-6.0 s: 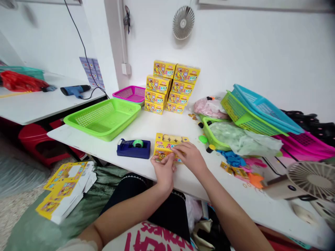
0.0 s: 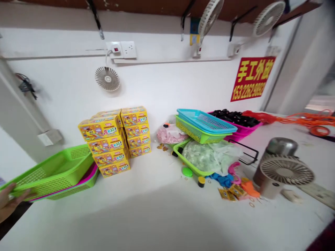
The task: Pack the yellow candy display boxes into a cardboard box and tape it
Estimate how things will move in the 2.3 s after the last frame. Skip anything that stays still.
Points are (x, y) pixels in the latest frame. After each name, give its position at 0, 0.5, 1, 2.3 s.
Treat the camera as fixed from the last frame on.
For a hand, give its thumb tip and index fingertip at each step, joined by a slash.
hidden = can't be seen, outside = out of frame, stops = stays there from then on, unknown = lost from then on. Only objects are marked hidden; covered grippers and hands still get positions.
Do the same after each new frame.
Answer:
single yellow candy box: (100, 128) (100, 128) (100, 128) (103, 136)
stack of yellow candy boxes: (107, 148) (107, 148) (107, 148) (110, 157)

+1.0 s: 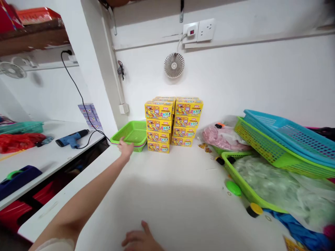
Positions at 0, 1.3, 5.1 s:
single yellow candy box: (159, 110) (161, 116) (109, 120)
empty green plastic basket: (131, 133) (142, 132) (142, 132)
stack of yellow candy boxes: (159, 127) (161, 136) (122, 141)
stack of yellow candy boxes: (186, 123) (186, 123) (177, 147)
left hand: (135, 144)/(126, 138) (155, 156)/(148, 147) (160, 167)/(158, 161)
right hand: outside/(121, 250) (172, 149)/(170, 145) (189, 168)/(189, 172)

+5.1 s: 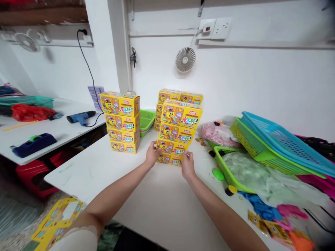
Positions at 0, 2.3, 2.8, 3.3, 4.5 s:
stack of yellow candy boxes: (176, 134) (104, 136) stops
stack of yellow candy boxes: (165, 103) (165, 103) (165, 103) (164, 110) (164, 120)
right hand: (184, 151)/(183, 155) (165, 147)/(164, 145) (178, 126)/(177, 127) (180, 114)/(171, 116) (174, 124)/(160, 126)

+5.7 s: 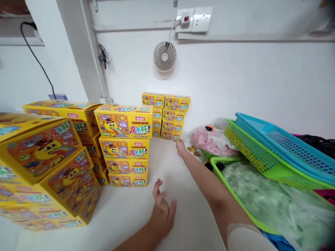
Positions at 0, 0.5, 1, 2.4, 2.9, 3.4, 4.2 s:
stack of yellow candy boxes: (174, 118) (177, 116) hidden (186, 155) (189, 165) (194, 167) (125, 197)
left hand: (169, 202)/(169, 194) (174, 205)/(175, 193) (174, 210)/(177, 196) (172, 196)/(159, 178) (184, 196)/(160, 162) (181, 199)/(163, 164) (118, 227)/(102, 183)
right hand: (173, 138)/(178, 137) (162, 134)/(179, 130) unknown

